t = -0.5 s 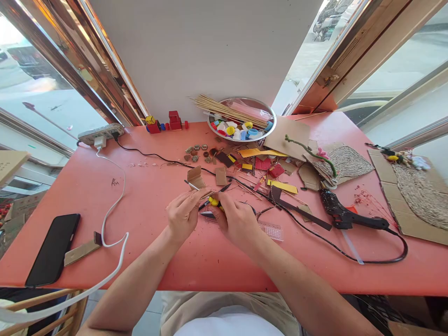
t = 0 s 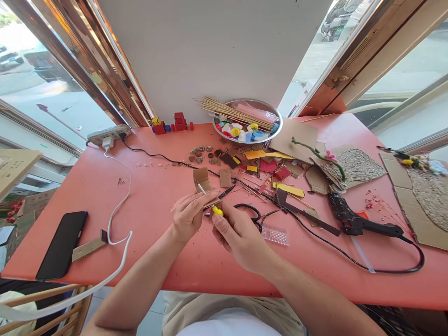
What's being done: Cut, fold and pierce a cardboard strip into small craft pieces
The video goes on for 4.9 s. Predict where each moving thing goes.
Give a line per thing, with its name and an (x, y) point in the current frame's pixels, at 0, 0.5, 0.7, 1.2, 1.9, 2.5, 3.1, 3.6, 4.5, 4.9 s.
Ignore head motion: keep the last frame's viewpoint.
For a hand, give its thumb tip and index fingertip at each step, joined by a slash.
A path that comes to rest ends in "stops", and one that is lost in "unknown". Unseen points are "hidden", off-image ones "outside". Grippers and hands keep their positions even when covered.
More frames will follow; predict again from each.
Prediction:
folded brown cardboard strip: (202, 180) (200, 184) (202, 181) (201, 183) (208, 178) (185, 171) (204, 192) (217, 184) (190, 175) (188, 174)
black scissors: (244, 216) (244, 216) (244, 216) (244, 216) (244, 216) (244, 216) (244, 216) (244, 216) (244, 216) (227, 221)
yellow and black screwdriver: (217, 211) (209, 211) (212, 213) (210, 212) (218, 209) (224, 200) (232, 204) (234, 200) (234, 195) (232, 197)
left hand: (202, 199)/(220, 194) (199, 201)/(217, 195) (200, 201)/(219, 195) (199, 198)/(217, 194) (207, 194)/(223, 191) (183, 171)/(181, 170) (206, 179)/(206, 185) (221, 203)/(222, 191) (192, 172)/(192, 171) (190, 172)/(190, 170)
right hand: (208, 209)/(212, 224) (202, 212)/(208, 225) (204, 215)/(213, 226) (196, 212)/(208, 224) (202, 205)/(210, 217) (209, 198)/(224, 205) (211, 202)/(217, 202) (215, 197)/(221, 201) (250, 214)/(238, 218) (244, 220)/(243, 226)

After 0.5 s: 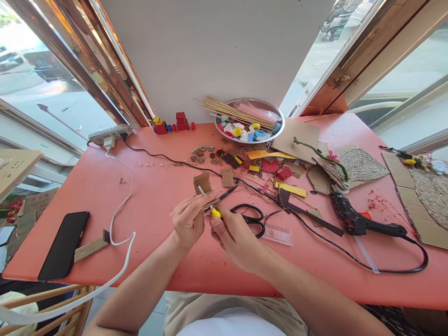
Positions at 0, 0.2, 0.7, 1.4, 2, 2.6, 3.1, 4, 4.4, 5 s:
folded brown cardboard strip: (203, 184) (205, 182) (204, 183) (211, 178) (187, 171) (206, 192) (220, 184) (192, 175) stops
black scissors: (245, 217) (245, 217) (245, 217) (245, 217) (245, 217) (245, 217) (245, 217) (245, 217) (230, 221) (218, 209)
yellow and black screwdriver: (215, 212) (218, 214) (216, 212) (224, 210) (229, 201) (238, 205) (238, 201) (237, 195) stops
left hand: (202, 201)/(220, 195) (203, 201)/(222, 196) (202, 199)/(220, 194) (210, 194)/(226, 191) (186, 171)/(183, 170) (209, 179)/(209, 185) (225, 203)/(225, 191) (194, 172)/(194, 171) stops
right hand: (205, 212)/(211, 225) (208, 216)/(216, 226) (199, 212)/(211, 224) (206, 205)/(213, 218) (213, 198)/(227, 205) (214, 202)/(220, 202) (218, 197)/(223, 201) (253, 214)/(240, 218) (246, 220)/(246, 226) (214, 208)/(228, 218)

